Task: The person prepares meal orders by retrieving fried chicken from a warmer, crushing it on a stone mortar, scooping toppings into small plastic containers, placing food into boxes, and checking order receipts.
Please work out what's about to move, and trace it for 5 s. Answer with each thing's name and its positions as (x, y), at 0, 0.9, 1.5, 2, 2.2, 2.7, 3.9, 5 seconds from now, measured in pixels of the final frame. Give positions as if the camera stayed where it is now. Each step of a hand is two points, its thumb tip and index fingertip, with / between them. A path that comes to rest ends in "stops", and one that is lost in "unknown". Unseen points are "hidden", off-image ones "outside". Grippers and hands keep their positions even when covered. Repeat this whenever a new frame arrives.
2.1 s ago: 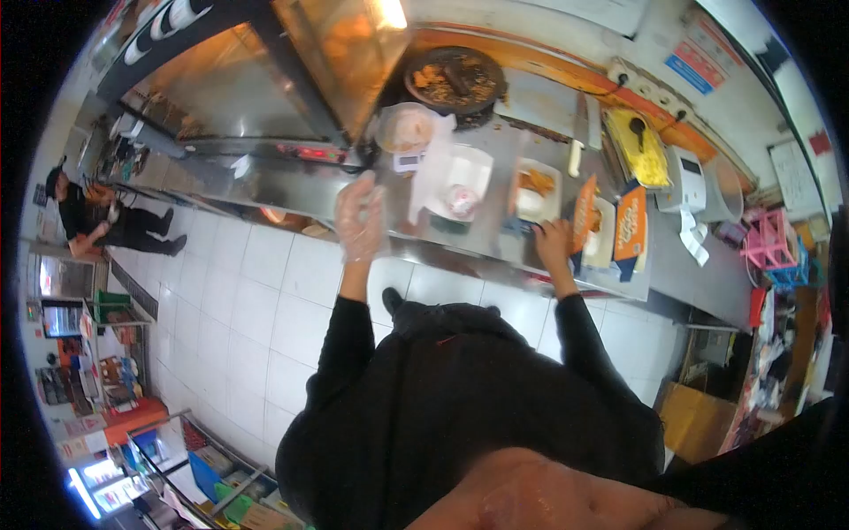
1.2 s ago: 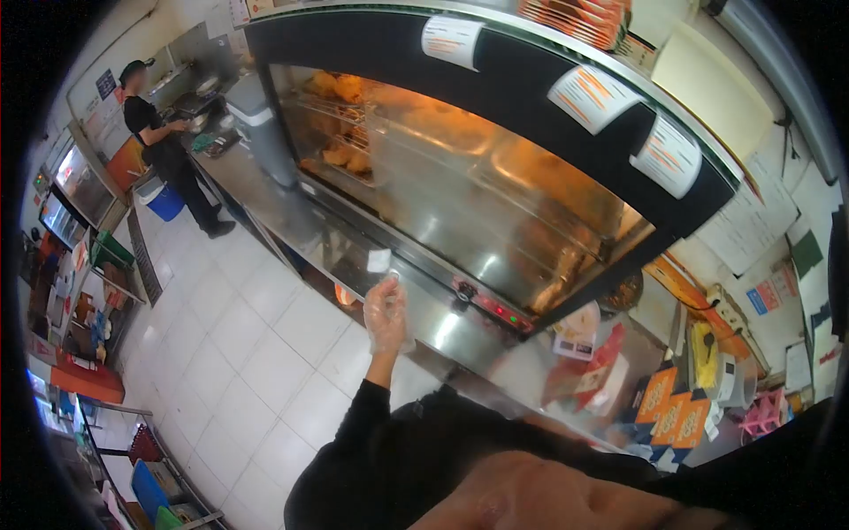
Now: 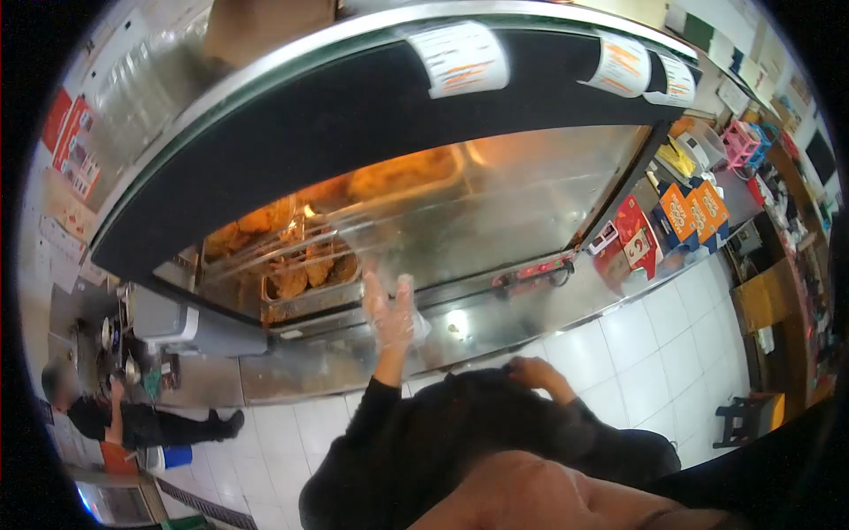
fried chicken piece: hidden (277, 289) (326, 323) (632, 313) (654, 298) (643, 238) (597, 143) (597, 143)
sliding glass warmer door: (484, 212) (498, 201) (498, 201) (498, 201) (498, 201) (498, 201) hidden hidden
left hand: (407, 279)/(374, 259) (297, 291)/(284, 271) (301, 329)/(317, 312) (609, 294)/(620, 293) (630, 283)/(640, 284) (615, 231)/(627, 232) (582, 145)/(577, 143) (578, 136)/(569, 131)
right hand: (510, 376)/(512, 369) (505, 383)/(493, 372) (518, 388)/(517, 380) (630, 383)/(627, 375) (674, 333)/(671, 331) (607, 156)/(604, 156) (575, 136)/(583, 139) (585, 145)/(593, 152)

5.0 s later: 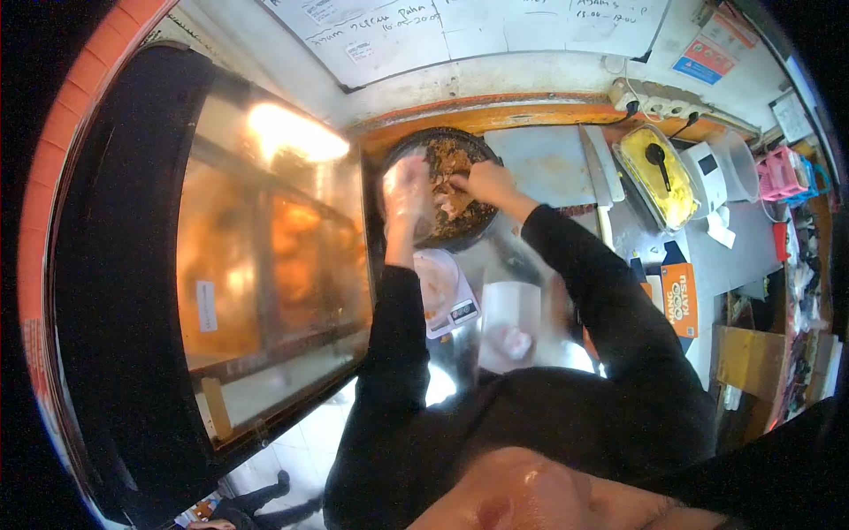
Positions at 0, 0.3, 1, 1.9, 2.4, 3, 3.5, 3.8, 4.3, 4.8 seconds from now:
fried chicken piece: (452, 196) (457, 189) (454, 188) (444, 225) (514, 309) stops
dark stone pestle: (459, 176) (497, 148) (501, 159) (477, 169) stops
left hand: (431, 169)/(421, 158) (451, 206)/(473, 158) (464, 189)/(471, 170) (409, 223)/(451, 200) (506, 260)/(494, 241) (483, 205)/(476, 201) (516, 283)/(499, 276) (506, 348)/(498, 329) (530, 405)/(463, 416) (550, 452)/(466, 451)
right hand: (449, 180)/(478, 183) (488, 148)/(515, 173) (494, 163)/(520, 173) (534, 187)/(540, 168) (657, 359)/(654, 349) (659, 384)/(659, 378) (656, 383)/(656, 377) (667, 396)/(667, 388) (644, 427)/(653, 411) (553, 480)/(572, 467)

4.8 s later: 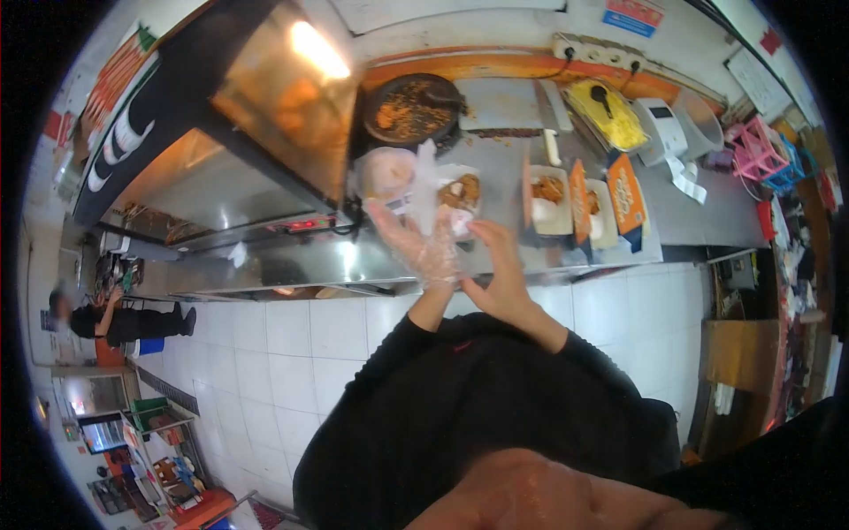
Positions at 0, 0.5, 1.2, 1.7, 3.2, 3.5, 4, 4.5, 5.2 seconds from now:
small clear plastic container: hidden hidden hidden hidden (92, 90) (88, 82) (85, 80) (179, 154) (334, 253)
small clear plastic container: hidden hidden hidden hidden (86, 95) (85, 82) hidden (162, 148) (311, 250)
left hand: (450, 211)/(373, 207) (312, 233)/(263, 226) (279, 255)/(257, 224) (231, 241)/(207, 238) (148, 284)/(149, 282) (147, 277)/(148, 277) (149, 275)/(149, 273) (152, 273)/(152, 270) unknown
right hand: (466, 276)/(473, 225) (324, 253)/(325, 237) (289, 252)/(304, 234) (293, 287)/(290, 278) (86, 102)/(86, 84) unknown

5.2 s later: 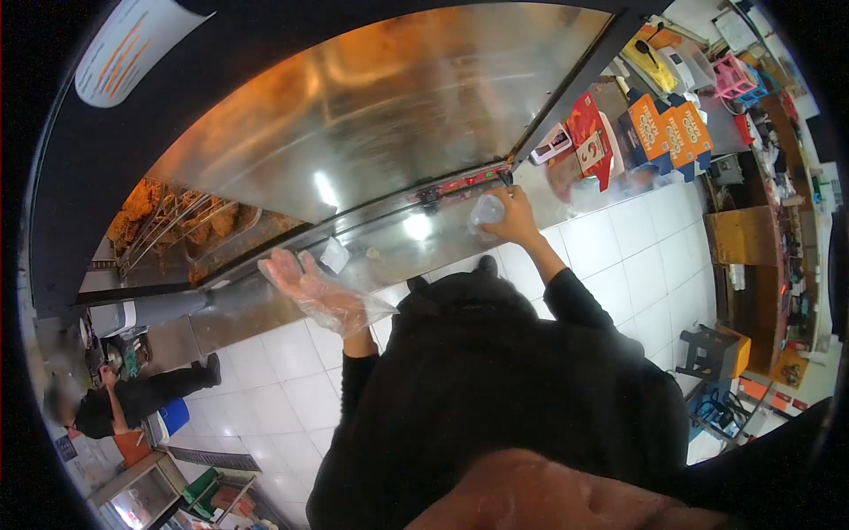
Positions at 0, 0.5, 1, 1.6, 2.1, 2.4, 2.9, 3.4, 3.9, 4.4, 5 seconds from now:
small clear plastic container: (487, 212) (482, 206) (489, 209) (494, 208) (481, 210) (484, 197) (479, 203) (470, 215) (521, 202) stops
small clear plastic container: (488, 209) (486, 202) (497, 204) (504, 201) (498, 207) (515, 212) (539, 210) (542, 212) hidden hidden hidden
white digital kitchen scale: (552, 143) (552, 143) (552, 143) (552, 143) (552, 143) (552, 143) (552, 143) (552, 143) (541, 139) (527, 149) (548, 144)
round translucent plastic bowl: (557, 123) (557, 123) (557, 123) (557, 123) (557, 123) (557, 123) (557, 123) (557, 123) (541, 114) (533, 123) (548, 112)
right hand: (486, 225)/(495, 193) (485, 220)/(487, 184) (491, 221)/(498, 190) (495, 212)/(511, 193) (493, 223)/(502, 202) (512, 225)/(522, 210) (493, 222)/(496, 203) (489, 228)/(491, 211) (558, 105)/(568, 98) (546, 125)/(552, 124) (539, 227)/(536, 215)

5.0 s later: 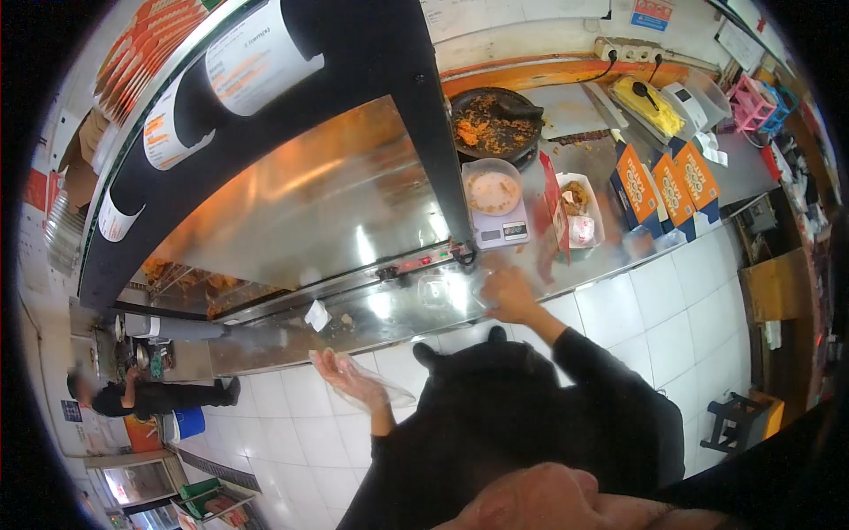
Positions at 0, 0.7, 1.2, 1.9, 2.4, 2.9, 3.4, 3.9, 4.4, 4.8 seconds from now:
sliding glass warmer door: (325, 212) (325, 212) (325, 212) (325, 212) (308, 212) (299, 218) stops
small clear plastic container: (488, 276) (494, 188) (494, 187) (494, 187) hidden hidden hidden hidden hidden hidden
square steel food pan: hidden hidden hidden hidden hidden hidden hidden (275, 235) (250, 247) (222, 270)
square steel pan lid: hidden hidden hidden hidden hidden hidden hidden hidden (238, 246) (210, 268)
left hand: (341, 359)/(316, 355) (341, 353)/(315, 351) (344, 336)/(315, 334) (264, 339)/(257, 330) (257, 289)/(231, 277) (240, 246)/(237, 233) (232, 239)/(223, 230) (260, 232)/(267, 225) (203, 247)/(209, 238) (194, 280)/(196, 270)
right hand: (488, 308)/(485, 295) (509, 210)/(504, 195) (515, 249)/(508, 232) (519, 266)/(516, 247) (437, 273)/(432, 267) (331, 306)/(325, 305) (349, 320)/(343, 319) (321, 321)/(314, 320) (272, 326)/(267, 321) (213, 291)/(219, 294)

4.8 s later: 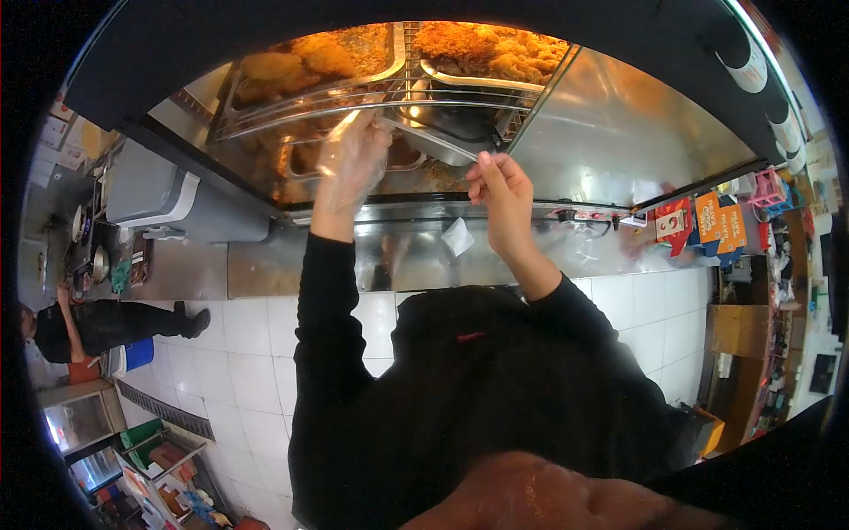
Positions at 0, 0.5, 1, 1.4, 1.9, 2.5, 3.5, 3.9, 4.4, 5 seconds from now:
square steel food pan: (444, 132) (437, 161) (489, 260) (535, 257) stops
square steel pan lid: (448, 119) (441, 144) (497, 257) (542, 255) (547, 258) (548, 255) (412, 256) (428, 258) stops
black plastic ladle: (458, 117) (462, 129) (511, 260) (550, 256) (553, 257) (611, 250) (551, 244) (536, 255) (535, 259) (536, 271)
left hand: (387, 124)/(382, 113) (381, 157)/(379, 144) (463, 309)/(453, 302) (515, 292)/(508, 286) (516, 278)/(509, 276) (557, 255)/(540, 254) (412, 250)/(401, 250) (528, 302)/(519, 299) (530, 314)/(523, 301) (521, 307)/(514, 295)
right hand: (485, 157)/(479, 165) (495, 173)/(505, 192) (551, 291)/(549, 294) (578, 280)/(579, 279) (572, 261)/(570, 262) (627, 263)/(622, 274) (571, 252)/(569, 247) (557, 268)/(550, 261) (558, 273)/(549, 268) (554, 274)/(547, 273)

